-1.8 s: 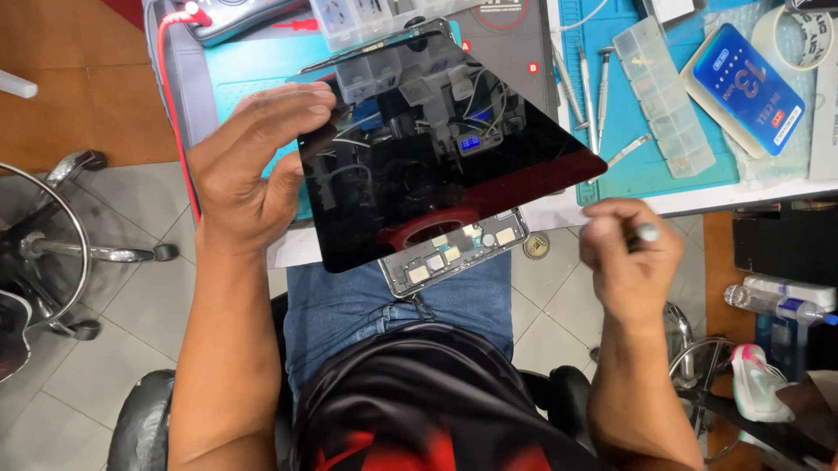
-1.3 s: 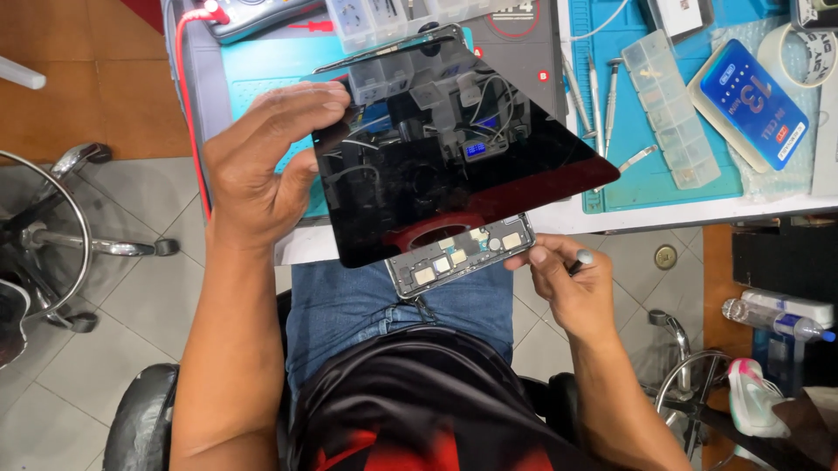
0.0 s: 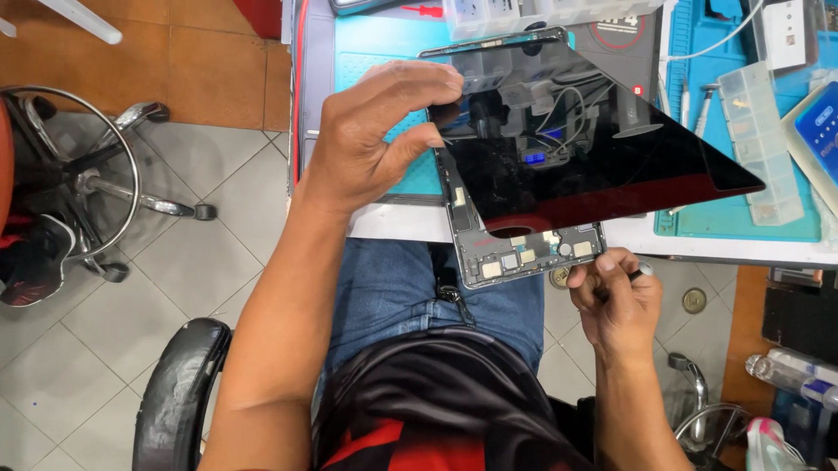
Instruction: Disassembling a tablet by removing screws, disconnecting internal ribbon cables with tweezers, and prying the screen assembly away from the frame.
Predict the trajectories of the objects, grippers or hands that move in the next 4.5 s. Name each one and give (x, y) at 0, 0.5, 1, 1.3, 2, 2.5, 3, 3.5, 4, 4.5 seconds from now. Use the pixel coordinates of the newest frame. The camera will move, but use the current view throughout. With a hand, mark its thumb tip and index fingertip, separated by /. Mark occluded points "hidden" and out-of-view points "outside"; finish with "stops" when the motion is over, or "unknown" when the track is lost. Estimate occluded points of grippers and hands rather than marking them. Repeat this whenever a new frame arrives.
black tablet screen: (570, 141) (579, 144) (583, 140) (576, 149) (573, 134) (573, 132) (572, 124) (579, 105) stops
tablet frame with circuit boards: (517, 242) (491, 217) (470, 230) stops
precision screwdriver with dark handle: (628, 277) (623, 285) (827, 211) (835, 14) outside outside outside outside outside outside
pill organizer with weekday letters: (550, 10) (550, 10) (550, 10) (550, 10) (550, 10) outside stops
left hand: (439, 140)/(455, 97) (443, 140)/(455, 99) (455, 133)/(470, 88) (457, 139)/(474, 90) (453, 134)/(475, 90) (456, 131)/(474, 88) (457, 129)/(474, 88) (461, 124)/(475, 85) stops
right hand: (604, 258)/(600, 275) (596, 268)/(591, 283) (827, 201)/outside (821, 12)/outside (611, 21)/outside (614, 26)/outside outside outside outside outside

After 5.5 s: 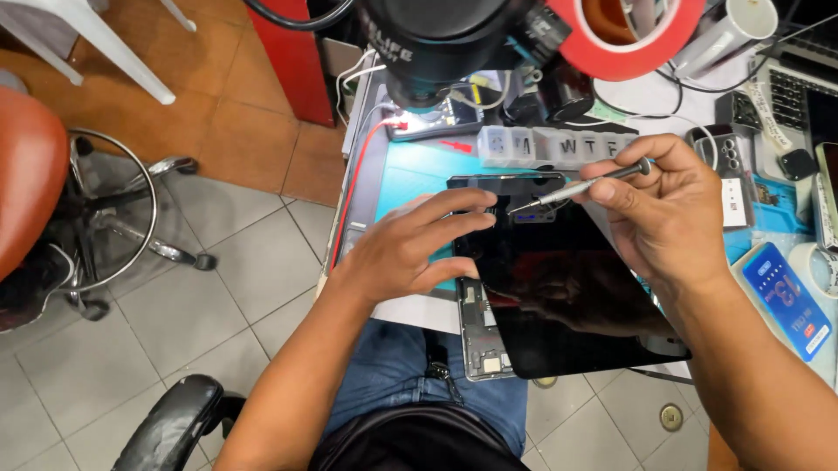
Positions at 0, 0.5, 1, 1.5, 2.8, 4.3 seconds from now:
precision screwdriver with dark handle: (580, 187) (551, 186) (560, 185) (563, 183) (560, 184) (739, 377)
left hand: (478, 273)/(490, 218) (476, 277)/(491, 212) (475, 276)/(490, 211) (478, 279)/(488, 203) (479, 281)/(488, 201) (489, 279)/(482, 238)
right hand: (599, 188)/(623, 163) (563, 185)/(584, 164) (567, 190)/(596, 161) (569, 188)/(605, 161) (567, 190)/(603, 162) (770, 390)/(758, 388)

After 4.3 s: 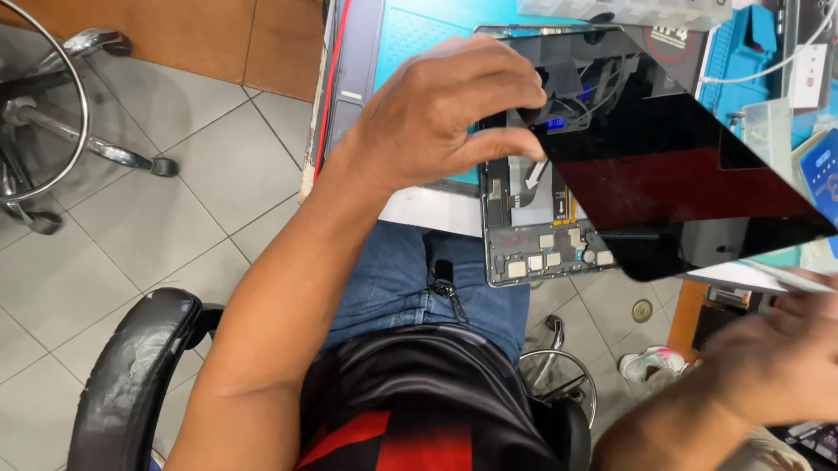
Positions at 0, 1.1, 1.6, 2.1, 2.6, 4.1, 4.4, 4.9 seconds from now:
black tablet screen: (655, 157) (624, 165) (618, 167) (612, 158) (600, 144) (599, 138) (604, 137) (614, 146)
precision screwdriver with dark handle: (792, 279) (580, 175) (568, 177) (548, 180) (526, 174) (522, 154) (535, 150) (534, 154)
left hand: (541, 161)/(535, 102) (554, 164)/(523, 114) (551, 161)/(522, 117) (552, 148)/(516, 103) (526, 133)/(516, 114) (530, 120)/(517, 110) stops
right hand: (828, 292)/(813, 290) (555, 167)/(580, 194) (546, 165)/(573, 177) (532, 173)/(598, 164) (532, 175)/(553, 156) (507, 142)/(532, 136) (514, 140)/(549, 131) (508, 145)/(550, 140)

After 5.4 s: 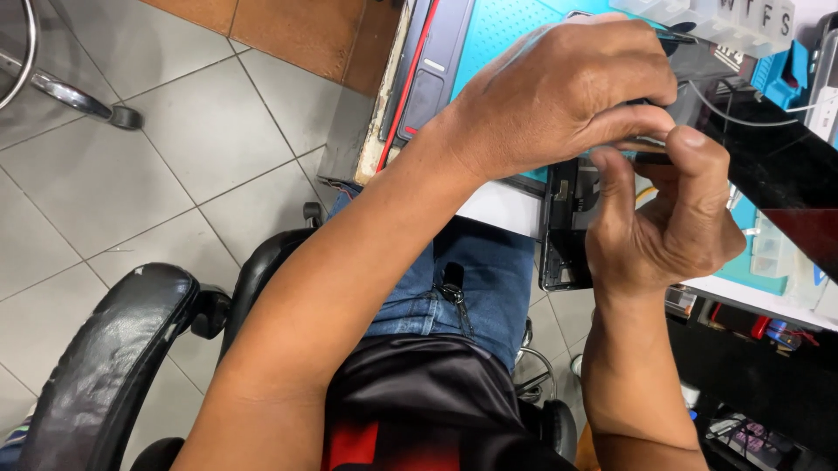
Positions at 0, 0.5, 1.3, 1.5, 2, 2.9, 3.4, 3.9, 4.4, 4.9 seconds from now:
black tablet screen: (779, 164) (791, 168) (782, 207) (756, 199) (674, 190) (633, 171) (582, 169) (578, 190) (615, 207) (640, 173)
precision screwdriver with dark handle: (648, 156) (709, 260) (822, 299) outside (759, 307) (680, 309) (653, 309) (606, 324) (714, 303) (770, 229)
left hand: (673, 120)/(656, 103) (682, 130)/(660, 105) (669, 143)/(671, 107) (667, 146)/(674, 111) (622, 174)/(635, 142) (547, 172)/(596, 162) (570, 291)/(545, 289) (509, 279)/(497, 233) (507, 317)/(501, 309) outside
right hand: (605, 148)/(679, 141) (671, 240)/(808, 275) (837, 317)/(791, 299) (825, 291)/outside (705, 289)/(748, 264) (645, 287)/(668, 278) (623, 296)/(635, 283) (581, 324)/(591, 301) (705, 283)/(689, 255) (724, 225)/(734, 196)

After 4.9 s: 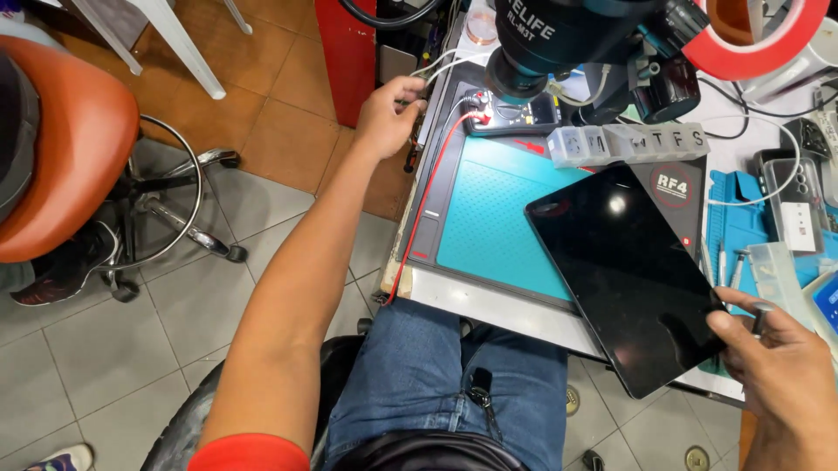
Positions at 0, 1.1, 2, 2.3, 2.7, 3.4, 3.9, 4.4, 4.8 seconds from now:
black tablet screen: (628, 275) (610, 263) (614, 269) (622, 272) (627, 274) (592, 266) (577, 247) stops
precision screwdriver with dark handle: (759, 319) (716, 315) (709, 318) (768, 321) (792, 320) (737, 230) (686, 228) (702, 228) (681, 230)
white charging cable: (432, 72) (440, 88) (396, 91) (354, 93) (410, 113) (411, 150) (409, 137) (400, 142) (426, 130)
left hand: (422, 106)/(426, 85) (413, 93)/(420, 88) (372, 140)/(370, 149) (304, 145)/(313, 153) (414, 185)/(428, 187) (456, 225)/(449, 219) (448, 207)/(458, 191) (448, 208)/(445, 196) (456, 204)/(444, 205)
right hand: (712, 316)/(720, 291) (682, 311)/(698, 285) (678, 315)/(704, 294) (718, 300)/(716, 292) (745, 292)/(733, 297) (686, 224)/(678, 228) (658, 211)/(655, 212) (660, 208)/(664, 220) (643, 211)/(648, 220)

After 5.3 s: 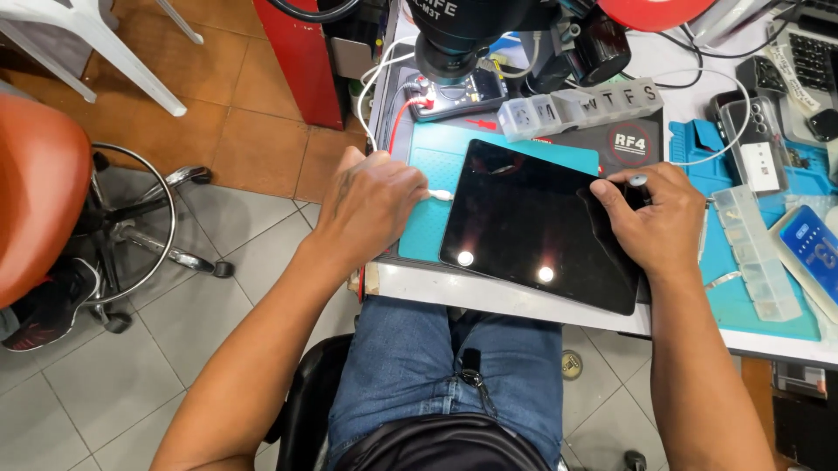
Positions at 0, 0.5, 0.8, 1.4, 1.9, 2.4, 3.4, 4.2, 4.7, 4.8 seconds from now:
black tablet screen: (543, 225) (548, 233) (569, 233) (568, 232) (564, 233) (565, 233) (585, 232) (571, 232) stops
precision screwdriver with dark handle: (638, 190) (637, 198) (634, 196) (640, 198) (641, 191) (644, 184) (690, 225) (697, 233) stops
left hand: (420, 182)/(405, 201) (445, 204)/(448, 192) (535, 283)/(527, 168) (526, 307)/(543, 168) (512, 314)/(538, 183) (516, 307)/(538, 187) (531, 297)/(542, 189) stops
right hand: (597, 182)/(610, 182) (602, 185)/(621, 185) (612, 182)/(630, 185) (627, 187)/(644, 196) (619, 184)/(644, 195) (613, 184)/(645, 193) (693, 241)/(709, 228) (630, 317)/(627, 309) (625, 316)/(626, 309) (623, 316)/(625, 310)

